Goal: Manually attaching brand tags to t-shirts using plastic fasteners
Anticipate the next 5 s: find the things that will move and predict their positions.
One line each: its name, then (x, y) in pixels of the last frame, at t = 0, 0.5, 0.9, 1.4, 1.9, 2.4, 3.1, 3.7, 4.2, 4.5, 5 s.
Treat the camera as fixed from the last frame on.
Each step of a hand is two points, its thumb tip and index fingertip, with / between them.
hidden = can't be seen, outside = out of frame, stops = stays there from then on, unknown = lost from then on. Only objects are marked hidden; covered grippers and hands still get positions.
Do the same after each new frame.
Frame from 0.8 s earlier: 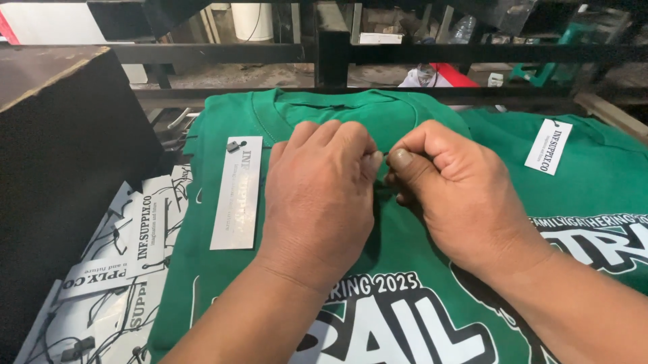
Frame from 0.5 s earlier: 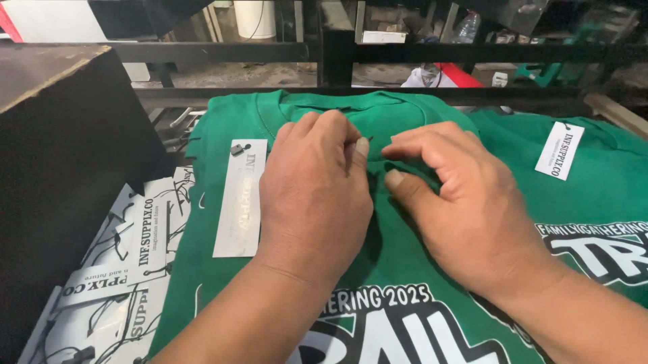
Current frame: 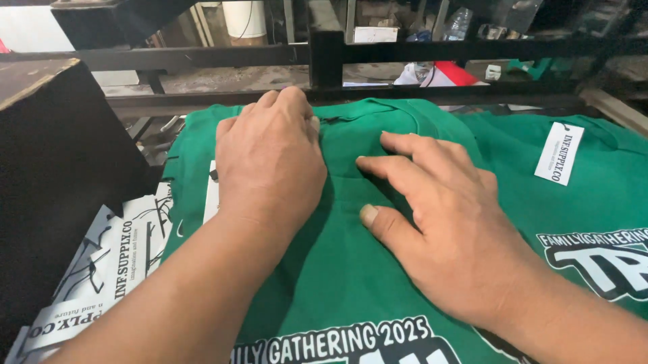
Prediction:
small black tag fastener: hidden hidden hidden (332, 107) (332, 111) (341, 110) (333, 118) (315, 95) (320, 111) (325, 110) (326, 109)
left hand: (300, 120)/(301, 131) (299, 120)/(299, 129) (299, 121)/(298, 129) (305, 124)/(321, 134) (311, 121)/(323, 134) (318, 119)/(320, 129) (316, 118)/(318, 128) (301, 94)/(302, 105) (305, 107)/(304, 115) (306, 109)/(308, 119) (306, 108)/(307, 121)
right hand: (370, 210)/(361, 166) (338, 120)/(335, 111) (334, 115)/(335, 123) (345, 105)/(348, 111) (346, 103)/(347, 116) (369, 107)/(356, 113) (346, 125)/(344, 136) (345, 114)/(344, 124) (333, 113)/(341, 130) (339, 117)/(344, 127) (346, 117)/(344, 129)

